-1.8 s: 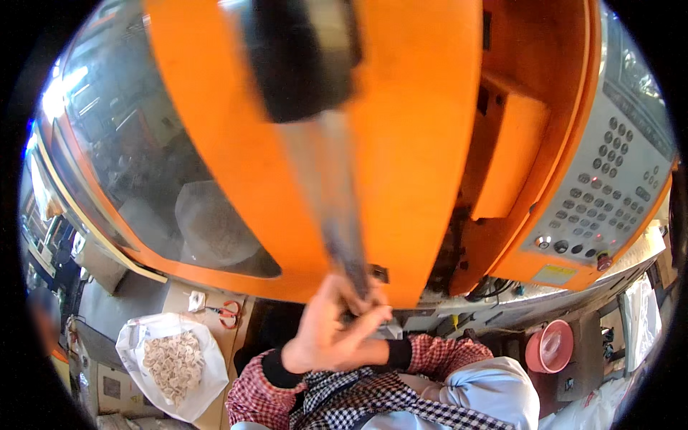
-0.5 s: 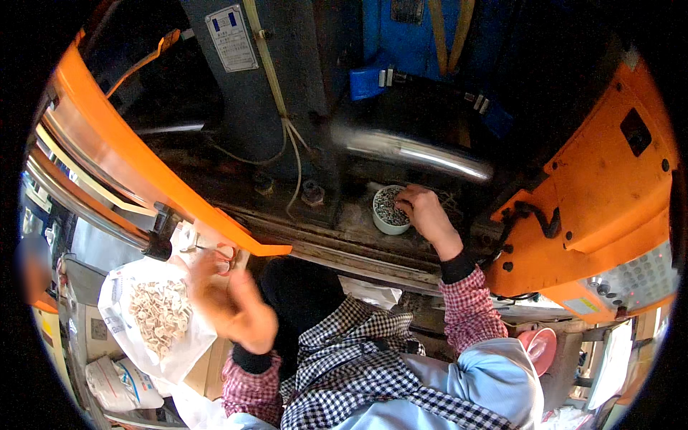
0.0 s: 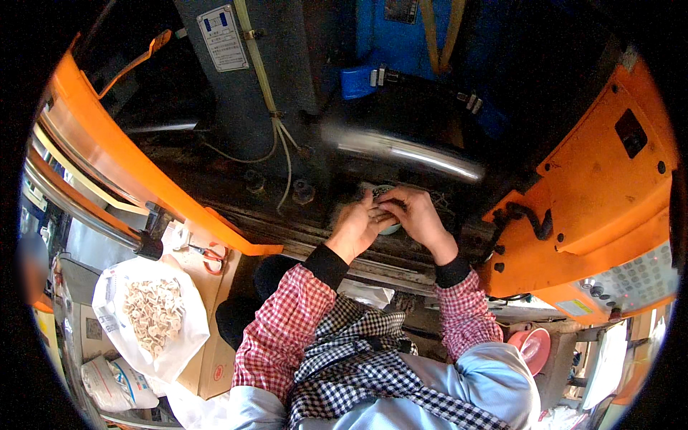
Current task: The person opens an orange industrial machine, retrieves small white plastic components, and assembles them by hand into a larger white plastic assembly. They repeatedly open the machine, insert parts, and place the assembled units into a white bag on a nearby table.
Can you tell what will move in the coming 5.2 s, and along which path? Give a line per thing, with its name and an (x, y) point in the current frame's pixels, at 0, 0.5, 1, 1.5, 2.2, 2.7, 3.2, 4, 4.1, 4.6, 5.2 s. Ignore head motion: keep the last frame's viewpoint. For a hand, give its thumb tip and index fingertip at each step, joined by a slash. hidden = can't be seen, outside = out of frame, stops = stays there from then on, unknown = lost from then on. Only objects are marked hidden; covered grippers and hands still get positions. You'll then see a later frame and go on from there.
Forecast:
handful of small metal inserts: (376, 206) (375, 206) (377, 210) (351, 223) (299, 300) (293, 313) (290, 329) (292, 327) (307, 321) (340, 326) (340, 324)
white plastic runner sprue: hidden hidden hidden hidden outside (356, 1) (272, 250) hidden hidden hidden hidden
left hand: (366, 191)/(384, 199) (363, 193)/(380, 199) (372, 202)/(383, 202) (348, 215)/(354, 216) (301, 292)/(307, 291) (293, 309)/(296, 304) (292, 326)/(298, 331) (294, 320)/(296, 327) (308, 315)/(310, 323) (349, 319)/(346, 331) (347, 317)/(344, 329)
right hand: (388, 206)/(386, 199) (388, 202)/(384, 193) (388, 207)/(382, 188) (357, 224)/(351, 201) (368, 3)/(370, 7) (377, 2)/(381, 6) (313, 248)/(312, 243) (531, 290)/(541, 284) (648, 288)/(655, 284) unknown

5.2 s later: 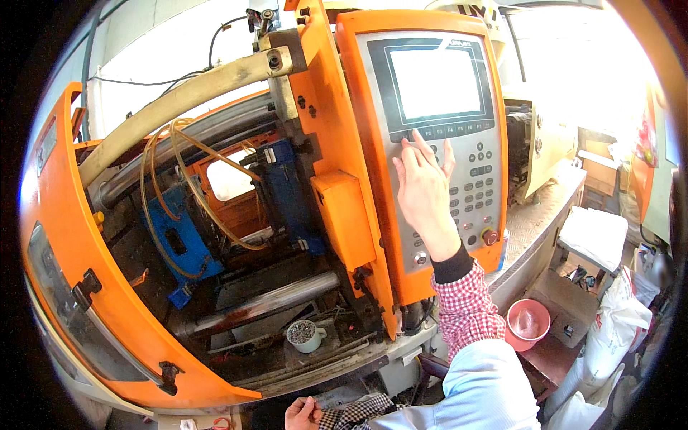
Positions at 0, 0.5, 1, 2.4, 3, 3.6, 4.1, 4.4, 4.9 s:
handful of small metal inserts: (308, 403) (312, 396) (315, 395) (285, 403) (276, 401) (271, 399) (253, 371) (254, 369) (257, 375)
left hand: (311, 397)/(313, 404) (321, 401)/(318, 390) (318, 396)/(321, 390) (280, 403)/(288, 400) (270, 401)/(276, 393) (270, 398)/(275, 390) (241, 366)/(249, 359) (242, 366)/(249, 359) (248, 366)/(256, 362)
right hand: (402, 158)/(406, 155) (313, 399)/(311, 389) (317, 396)/(319, 390) (231, 248)/(235, 248) (223, 239)/(227, 238) (225, 250)/(224, 242) (255, 367)/(251, 360) (260, 365)/(249, 361) (224, 266)/(222, 265)

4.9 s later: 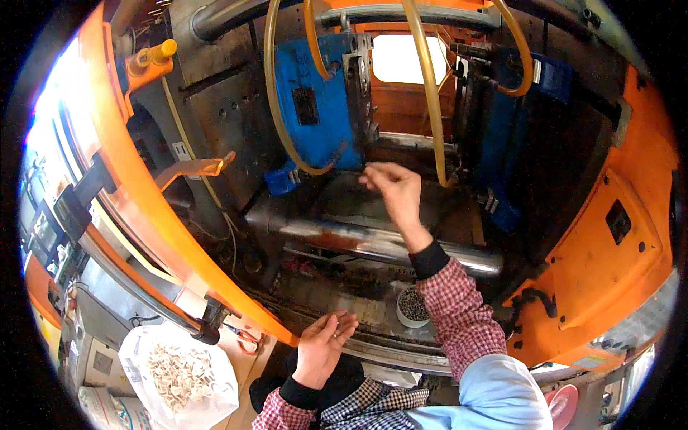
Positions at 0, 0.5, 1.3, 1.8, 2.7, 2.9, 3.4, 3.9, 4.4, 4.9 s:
orange sliding machine door with window and handle: (131, 210) (131, 210) (131, 210) (131, 210) (131, 210) (131, 210) (131, 210) (131, 210) (131, 210) (114, 203)
handful of small metal inserts: (335, 331) (331, 344) (328, 343) (329, 312) (330, 333) (332, 332) (338, 335) (327, 327) hidden hidden
left hand: (331, 317)/(343, 312) (330, 332)/(340, 328) (327, 331)/(338, 331) (320, 307)/(337, 315) (324, 325)/(339, 325) (324, 325)/(341, 330) (329, 330)/(342, 331) (319, 320)/(343, 324) (300, 330)/(321, 317) (195, 324)/(183, 307)
right hand: (371, 171)/(368, 168) (375, 110)/(378, 107) (372, 116)/(381, 97) (338, 307)/(337, 297) (371, 89)/(375, 88) (370, 90)/(373, 89) (371, 101)/(368, 88) (328, 292)/(325, 281) (334, 283)/(328, 275) (369, 71)/(371, 71)

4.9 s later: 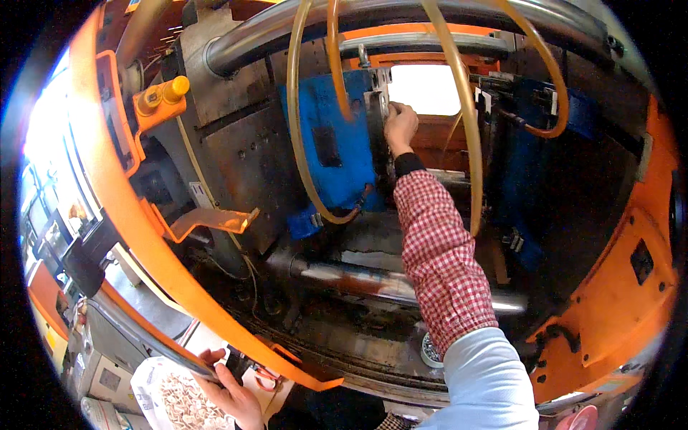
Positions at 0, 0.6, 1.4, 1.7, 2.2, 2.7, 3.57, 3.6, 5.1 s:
orange sliding machine door with window and handle: (129, 247) (121, 259) (126, 253) (129, 253) (128, 254) (145, 236) (297, 121) (336, 114) (319, 328)
left hand: (215, 367)/(203, 349) (212, 365)/(220, 366) (214, 366)/(203, 355) (213, 367)/(202, 356) (212, 365)/(204, 355) (203, 337)/(202, 331) (444, 416)/(435, 414) (460, 419)/(449, 421) (465, 427)/(461, 410)
right hand: (390, 107)/(391, 107) (389, 106)/(388, 103) (393, 140)/(385, 124) (405, 153)/(397, 141) (400, 168)/(395, 160) (388, 188)/(387, 183) outside outside outside

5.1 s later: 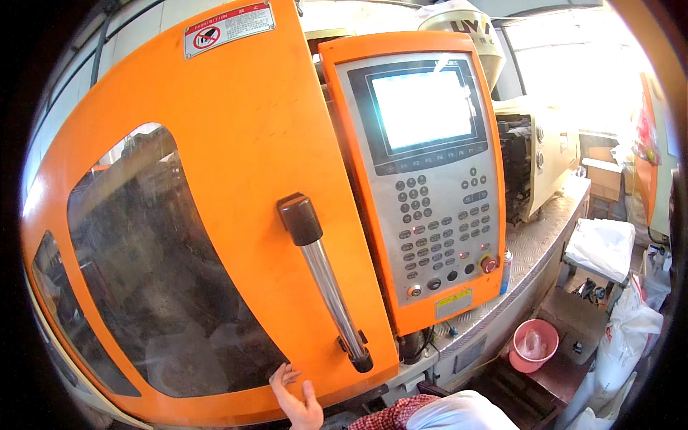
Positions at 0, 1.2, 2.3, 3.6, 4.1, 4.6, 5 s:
left hand: (306, 380)/(285, 364) outside outside outside unknown

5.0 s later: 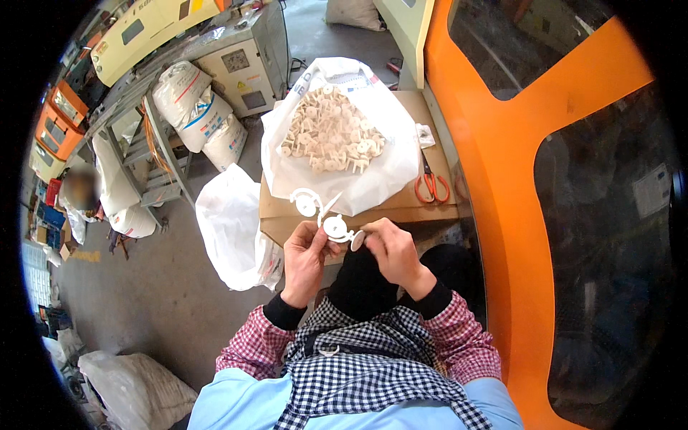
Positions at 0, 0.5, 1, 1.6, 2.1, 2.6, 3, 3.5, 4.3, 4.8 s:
white plastic runner sprue: (321, 219) (323, 223) (314, 202) (340, 229) (349, 241) (309, 208) (305, 207) (334, 226) (331, 251) (221, 222)
white plastic pronged disc: (358, 240) (358, 237) (364, 157) hidden hidden hidden hidden hidden hidden hidden
white plastic pronged disc: (335, 227) (335, 222) (325, 213) (341, 247) (358, 246) (341, 209) (357, 183) hidden hidden hidden
white plastic pronged disc: (306, 204) (310, 209) (299, 193) (342, 209) (319, 199) (298, 189) (296, 187) (341, 214) (342, 254) (366, 159)
left hand: (324, 227)/(329, 229) (324, 229)/(330, 227) (310, 218)/(313, 216) (336, 233)/(343, 238) (328, 242)/(333, 235) (312, 214)/(311, 209) (308, 209)/(310, 213) (327, 229)/(329, 223) (317, 254)/(319, 248) (222, 233)/(220, 230)
right hand: (362, 243)/(364, 226) (356, 238)/(356, 225) (356, 150)/(359, 162) (348, 251)/(345, 238) (348, 233)/(346, 239) (336, 199)/(335, 209) (357, 174)/(350, 179) (339, 222)/(330, 211) (331, 252)/(330, 250) (362, 162)/(362, 161)

